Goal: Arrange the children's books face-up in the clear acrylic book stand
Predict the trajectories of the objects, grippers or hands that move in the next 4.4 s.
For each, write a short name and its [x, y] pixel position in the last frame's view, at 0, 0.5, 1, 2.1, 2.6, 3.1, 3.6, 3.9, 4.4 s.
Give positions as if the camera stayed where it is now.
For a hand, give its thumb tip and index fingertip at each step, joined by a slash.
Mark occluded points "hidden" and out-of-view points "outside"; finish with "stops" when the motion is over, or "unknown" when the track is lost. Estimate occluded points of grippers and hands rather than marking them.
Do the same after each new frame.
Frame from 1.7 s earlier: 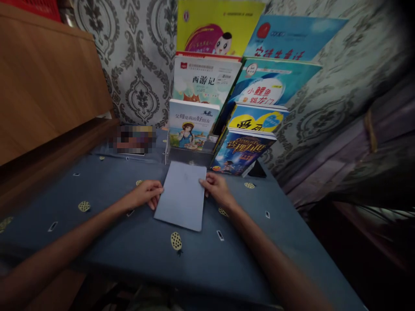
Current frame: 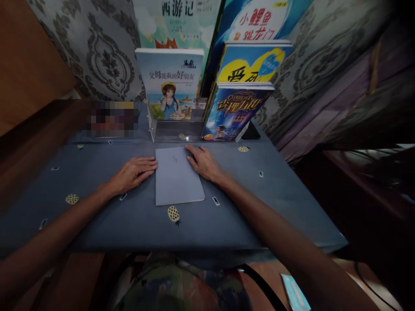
left hand: [153, 173]/[160, 170] [158, 204]/[161, 202] [175, 161]/[181, 157] [180, 152]/[188, 151] [181, 154]/[189, 151] [167, 152]/[170, 151] [165, 152]/[168, 152] [165, 152]/[168, 153] [175, 155]/[179, 148]
right hand: [187, 158]/[183, 148] [187, 155]/[181, 148] [191, 153]/[181, 141] [211, 190]/[192, 185] [211, 193]/[195, 191] [177, 158]/[167, 146] [188, 154]/[183, 143] stops

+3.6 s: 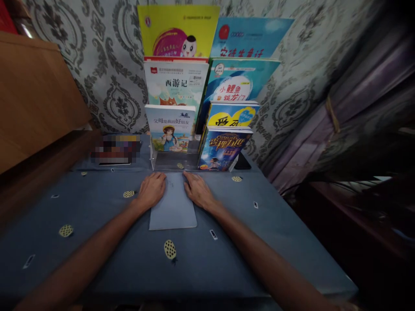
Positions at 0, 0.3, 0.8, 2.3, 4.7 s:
left hand: [164, 180]/[166, 181] [164, 181]/[166, 181] [173, 183]/[177, 177] [175, 183]/[170, 175] [189, 194]/[198, 185]
right hand: [185, 183]/[181, 173] [185, 184]/[181, 173] [186, 184]/[180, 174] [174, 209]/[176, 195] [204, 200]/[195, 198]

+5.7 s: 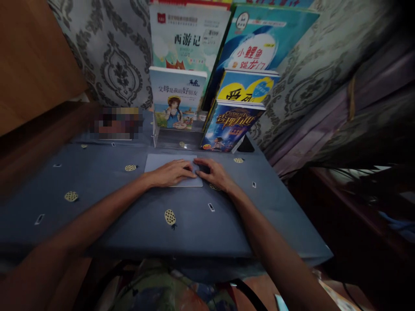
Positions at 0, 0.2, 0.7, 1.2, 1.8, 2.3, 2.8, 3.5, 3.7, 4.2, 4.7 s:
gray notebook: [172, 170] [172, 170] [172, 169] [173, 170] [171, 176] [168, 166] [174, 146] [179, 77] [178, 95] [178, 102] [178, 104]
left hand: [188, 176]/[197, 180] [167, 162]/[176, 162] [157, 156]/[166, 156] [162, 159]/[167, 157] [162, 165]/[169, 154] [157, 146]/[161, 150] [163, 144]/[168, 142] [155, 77]/[162, 75] [159, 88]/[163, 94] [152, 99]/[155, 98] [156, 99]/[157, 103]
right hand: [196, 172]/[192, 161] [197, 171]/[191, 162] [156, 176]/[150, 171] [151, 193]/[141, 185] [165, 209]/[157, 181] [180, 174]/[169, 161] [193, 157]/[187, 150] [199, 84]/[193, 81] [194, 94]/[190, 92] [196, 105]/[193, 101] [197, 108]/[191, 109]

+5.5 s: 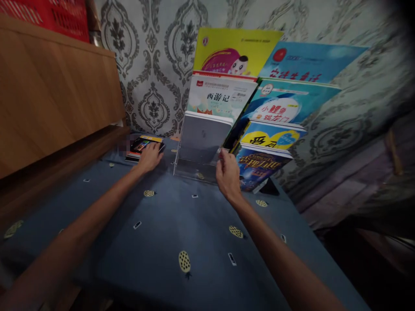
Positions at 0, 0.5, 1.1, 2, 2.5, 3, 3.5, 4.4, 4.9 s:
black book with colorful pictures: [143, 147] [141, 150] [136, 168] [208, 231] [206, 224] stops
left hand: [163, 152]/[162, 144] [152, 160]/[150, 154] [140, 181]/[145, 172] [178, 235]/[201, 238] [185, 217]/[189, 222] [191, 215]/[189, 217] [185, 201]/[191, 193] [191, 228]/[201, 228] [210, 210]/[217, 206]
right hand: [218, 161]/[216, 148] [196, 204]/[187, 197] [197, 203]/[187, 199] [211, 196]/[203, 193] [184, 205]/[173, 196] [205, 202]/[195, 193] [211, 202]/[204, 190] [211, 202]/[203, 190] [220, 192]/[211, 184]

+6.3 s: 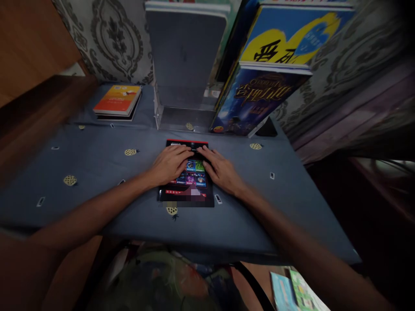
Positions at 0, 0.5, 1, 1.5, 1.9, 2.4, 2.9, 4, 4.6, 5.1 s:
black book with colorful pictures: [187, 172] [186, 171] [187, 171] [186, 171] [184, 166] [182, 158] stops
left hand: [186, 160]/[194, 154] [187, 160]/[194, 154] [187, 160]/[194, 155] [186, 161]/[194, 155] [183, 156]/[190, 151] [180, 153]/[187, 147] [177, 144]/[182, 137] [175, 144]/[176, 135] [180, 151]/[189, 145] [181, 152]/[184, 146]
right hand: [203, 163]/[193, 148] [216, 216]/[198, 199] [165, 226]/[147, 210] [210, 214]/[192, 199] [207, 194]/[195, 185] [203, 184]/[192, 175] [201, 183]/[192, 174] [196, 142]/[193, 134] [198, 141]/[194, 134] [192, 155]/[185, 149]

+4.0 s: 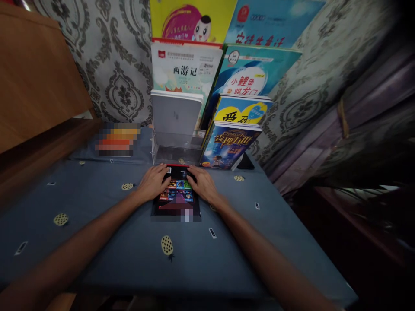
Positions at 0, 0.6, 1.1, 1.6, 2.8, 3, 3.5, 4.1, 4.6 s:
black book with colorful pictures: [176, 189] [177, 191] [176, 191] [176, 191] [178, 193] [178, 198] [179, 210] [178, 193] [176, 191]
left hand: [169, 177]/[170, 170] [174, 185]/[182, 179] [174, 185]/[177, 179] [172, 187]/[176, 185] [174, 221]/[179, 208] [177, 232]/[182, 214] [163, 250]/[175, 221] [163, 205]/[168, 185] [165, 205]/[170, 185]
right hand: [187, 176]/[184, 168] [189, 175]/[185, 168] [185, 188]/[178, 182] [189, 194]/[183, 186] [190, 231]/[180, 221] [189, 241]/[179, 231] [163, 286]/[157, 242] [170, 194]/[163, 182] [196, 184]/[195, 172]

